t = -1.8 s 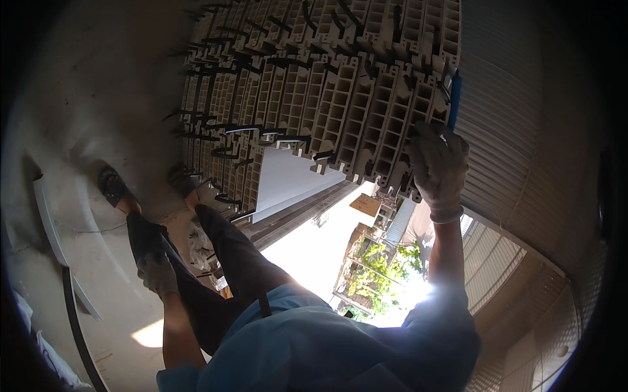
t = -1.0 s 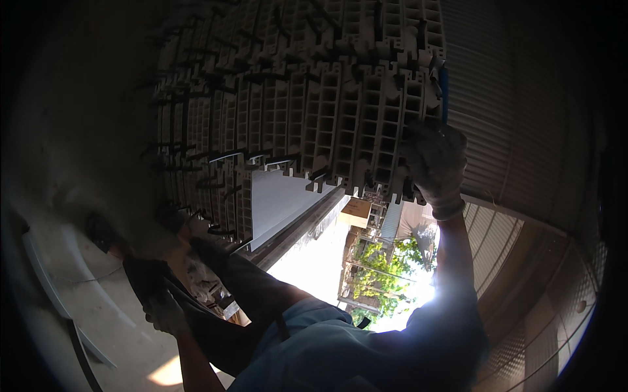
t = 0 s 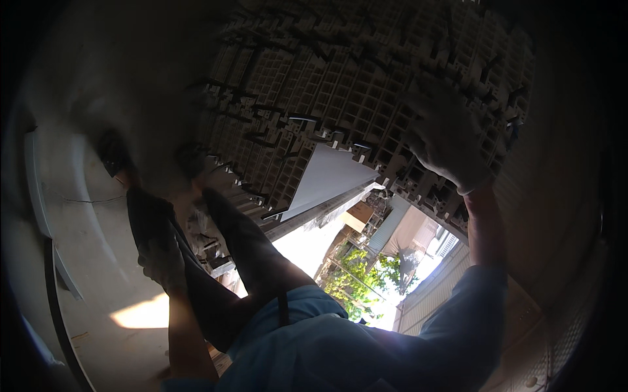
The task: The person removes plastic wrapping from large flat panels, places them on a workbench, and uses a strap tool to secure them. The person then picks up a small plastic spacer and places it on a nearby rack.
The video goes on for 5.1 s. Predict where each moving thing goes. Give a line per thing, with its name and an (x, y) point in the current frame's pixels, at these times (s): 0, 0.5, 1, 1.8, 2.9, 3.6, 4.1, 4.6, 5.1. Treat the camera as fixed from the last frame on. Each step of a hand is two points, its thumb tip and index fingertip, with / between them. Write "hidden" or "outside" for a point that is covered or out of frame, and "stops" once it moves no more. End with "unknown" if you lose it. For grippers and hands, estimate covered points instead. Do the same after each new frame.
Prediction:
left hand: (170, 236)/(154, 242) (172, 238)/(157, 243) (173, 240)/(157, 244) (175, 244)/(159, 248) (169, 140)/(158, 140) (181, 128)/(174, 130) (181, 124)/(174, 127) (180, 124)/(175, 127) (188, 127)/(179, 126)
right hand: (409, 136)/(414, 126) (377, 117)/(385, 105) (364, 112)/(372, 104) (312, 94)/(325, 81) (287, 74)/(295, 73) (273, 87)/(286, 76) (260, 80)/(264, 72) (256, 83)/(258, 64) (243, 80)/(245, 65)

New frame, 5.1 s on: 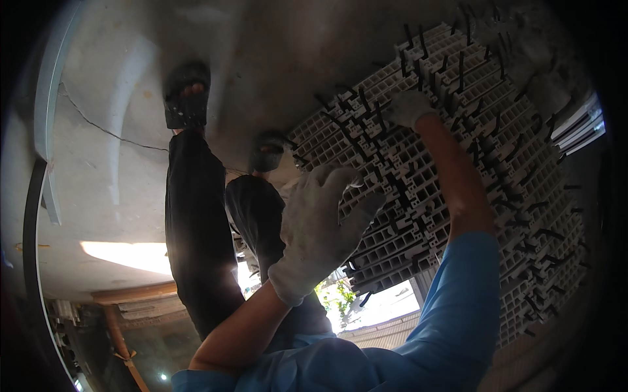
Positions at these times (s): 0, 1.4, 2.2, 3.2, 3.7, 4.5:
blue utility knife: hidden (523, 259) (547, 257) hidden hidden hidden
left hand: (377, 201)/(354, 177) (171, 318)/(162, 301) (226, 343)/(218, 328) outside unknown
right hand: (385, 115)/(392, 97) (355, 311)/(351, 289) (534, 281)/(544, 272) unknown

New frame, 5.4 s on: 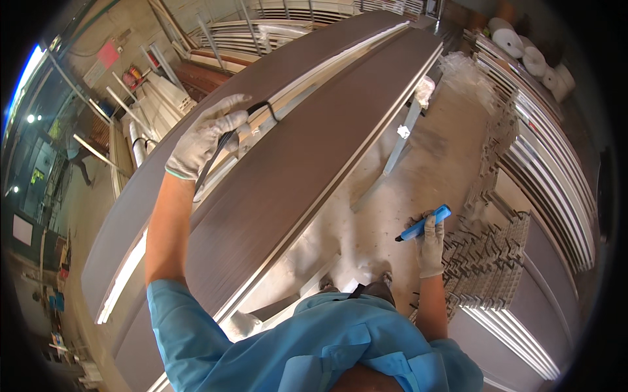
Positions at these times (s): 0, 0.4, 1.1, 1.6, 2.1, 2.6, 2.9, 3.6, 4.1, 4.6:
blue utility knife: (423, 224) (463, 212) (476, 83) (459, 65) (454, 53) (436, 29) (419, 26) (412, 31) stops
long black rubber seal strip: (230, 131) (356, 71) (423, 50) (416, 32) (407, 45) (390, 45) (377, 48) (393, 36) (397, 37) (400, 35)
left hand: (245, 110)/(249, 98) (376, 54)/(374, 48) (427, 54)/(426, 50) (417, 32)/(415, 32) (405, 43)/(403, 44) (402, 36)/(401, 35) (392, 37)/(391, 36) (397, 36)/(393, 36) (405, 35)/(403, 35) (416, 36)/(407, 34)
right hand: (428, 218)/(426, 214) (466, 194)/(462, 194) (477, 73)/(460, 66) (451, 58)/(452, 56) (447, 46)/(444, 46) (429, 30)/(428, 31) (413, 28)/(412, 28) (410, 34)/(409, 34) stops

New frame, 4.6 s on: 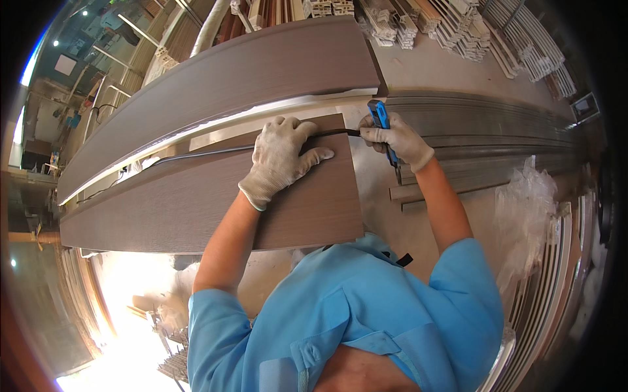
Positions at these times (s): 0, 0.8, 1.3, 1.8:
long black rubber seal strip: (224, 151) (241, 148) (240, 150) (221, 152)
left hand: (327, 153)/(313, 131) (343, 159)/(333, 132) (352, 165)/(340, 134) (213, 157)/(212, 150)

